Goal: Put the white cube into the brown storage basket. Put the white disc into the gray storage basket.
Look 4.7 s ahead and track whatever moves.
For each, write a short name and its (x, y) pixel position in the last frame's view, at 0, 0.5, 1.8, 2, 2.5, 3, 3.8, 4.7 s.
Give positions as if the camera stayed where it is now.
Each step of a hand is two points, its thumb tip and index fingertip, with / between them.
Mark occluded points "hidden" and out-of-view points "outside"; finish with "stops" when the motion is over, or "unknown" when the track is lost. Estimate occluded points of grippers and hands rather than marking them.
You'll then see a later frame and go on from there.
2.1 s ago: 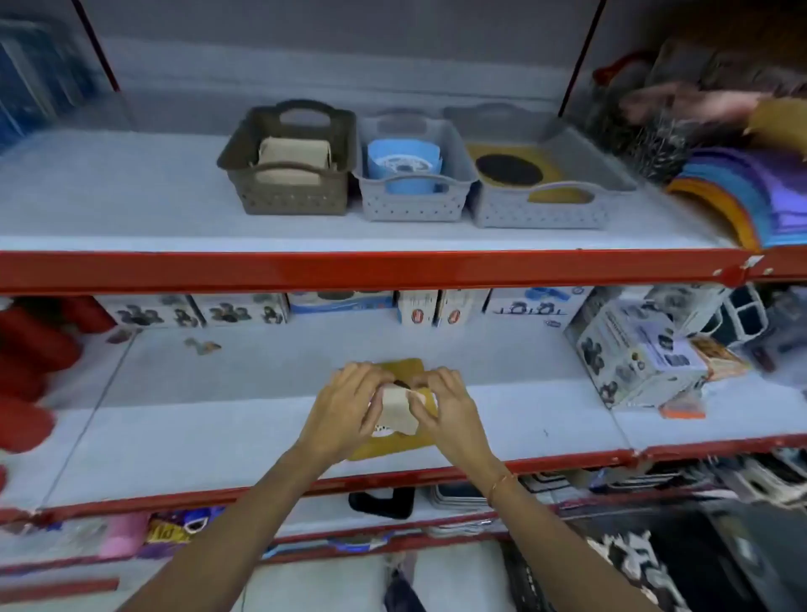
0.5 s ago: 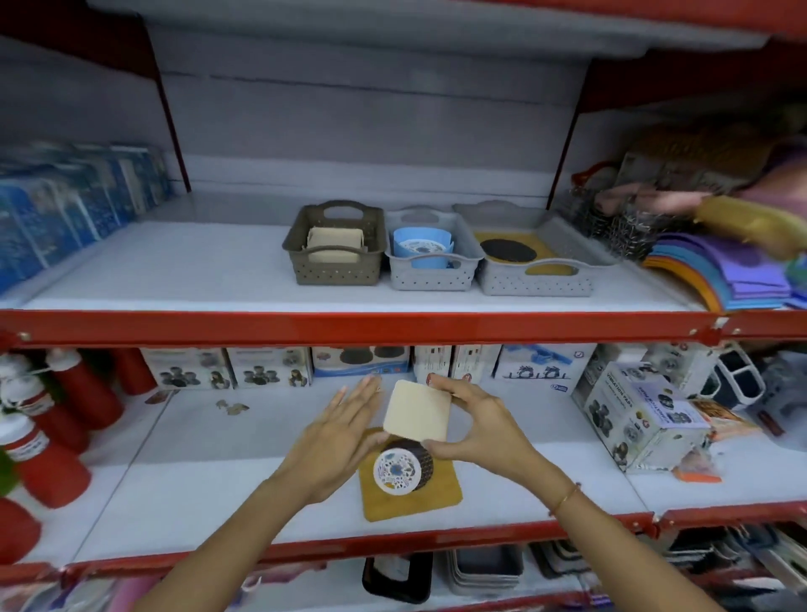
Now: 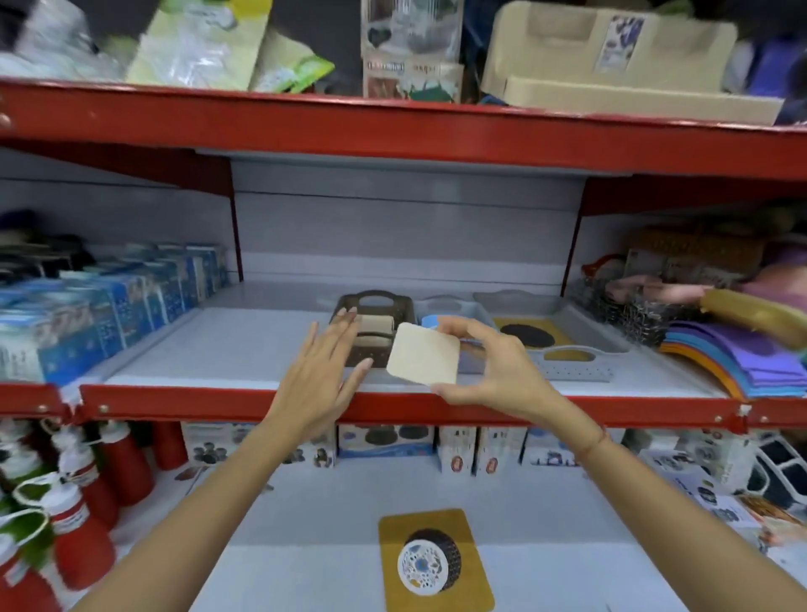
cream square coaster: (422, 355) (383, 311) (368, 323) stops
white patterned disc: (422, 567) (422, 567) (422, 567) (422, 567) (422, 567) (421, 559) (442, 497) (463, 366)
left hand: (369, 359)/(357, 314) (358, 329)/(340, 307) (414, 496)/(421, 451) (407, 540)/(401, 503) (399, 595)/(391, 549) (404, 597)/(395, 548) (405, 493)/(404, 456) (410, 362)/(416, 341)
right hand: (434, 392)/(437, 325) (389, 326)/(394, 287) (443, 431)/(434, 430) (449, 496)/(444, 495) (421, 594)/(441, 528) (414, 585)/(431, 529) (437, 529)/(453, 454) (460, 397)/(471, 340)

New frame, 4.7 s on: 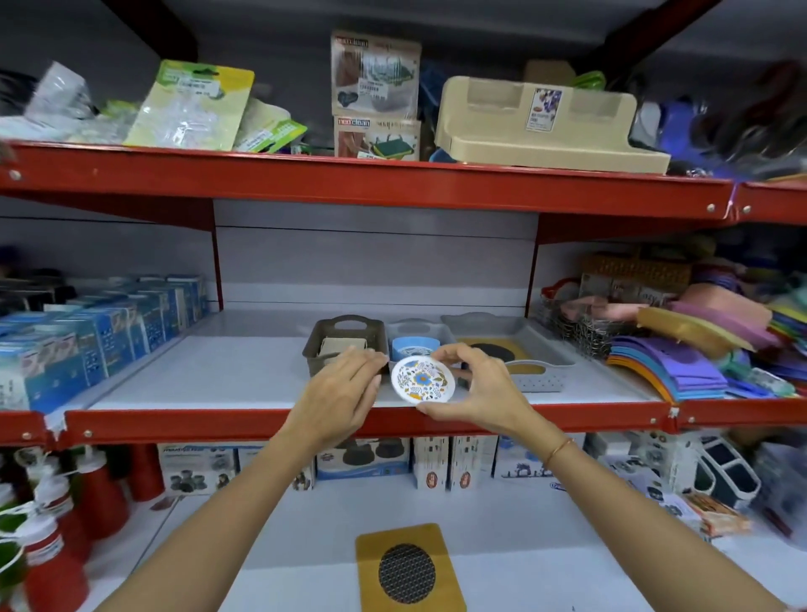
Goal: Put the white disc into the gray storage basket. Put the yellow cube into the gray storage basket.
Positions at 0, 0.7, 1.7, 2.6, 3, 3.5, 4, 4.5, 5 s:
white patterned disc: (422, 380) (420, 347) stops
yellow square with black mesh circle: (407, 573) (407, 573) (407, 573) (406, 569) (403, 548) (395, 510) (408, 490) (454, 375) (486, 318)
left hand: (376, 378)/(383, 360) (395, 360)/(384, 347) (373, 433)/(382, 414) (379, 587)/(359, 578) (389, 572)/(360, 555) (375, 581)/(363, 521) (391, 585)/(365, 494) (435, 433)/(426, 380) (478, 341)/(466, 330)
right hand: (420, 407)/(431, 357) (413, 353)/(425, 341) (435, 411)/(428, 414) (427, 567)/(445, 548) (427, 559)/(445, 530) (430, 561)/(443, 498) (467, 578)/(463, 475) (507, 443)/(500, 374) (524, 333)/(516, 317)

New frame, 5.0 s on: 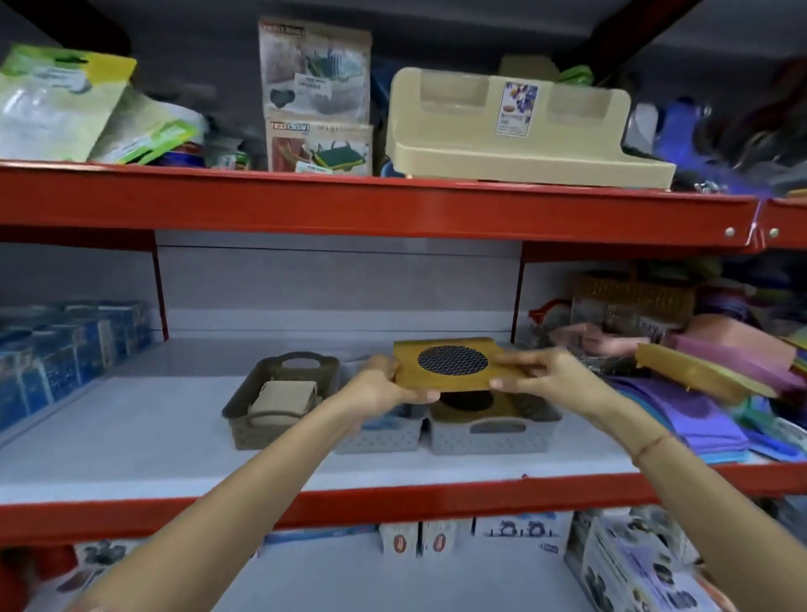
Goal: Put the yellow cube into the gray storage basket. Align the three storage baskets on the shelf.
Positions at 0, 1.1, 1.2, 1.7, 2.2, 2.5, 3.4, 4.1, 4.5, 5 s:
yellow square with black mesh circle: (453, 362) (466, 393) (473, 391) stops
brown storage basket: (281, 405) (281, 405) (281, 405) (281, 405) (281, 405) (281, 405) (288, 404) (290, 405) (283, 398) (271, 425)
small gray storage basket: (381, 420) (381, 420) (381, 420) (380, 406) (380, 406) (381, 405) (369, 405) (369, 405) (375, 406) (375, 424)
left hand: (440, 395)/(428, 379) (460, 394)/(447, 401) (448, 364)/(439, 368) (379, 327)/(380, 357) (369, 313)/(349, 345) (375, 311)/(357, 345) (278, 319)/(276, 365) (285, 329)/(280, 365) (315, 375)/(314, 403) (297, 441)/(301, 448)
right hand: (495, 389)/(490, 361) (493, 400)/(482, 389) (472, 372)/(462, 361) (385, 345)/(373, 354) (391, 345)/(394, 358) (393, 340)/(392, 357) (303, 341)/(287, 362) (297, 343)/(307, 360) (337, 370)/(328, 382) (331, 446)/(343, 474)

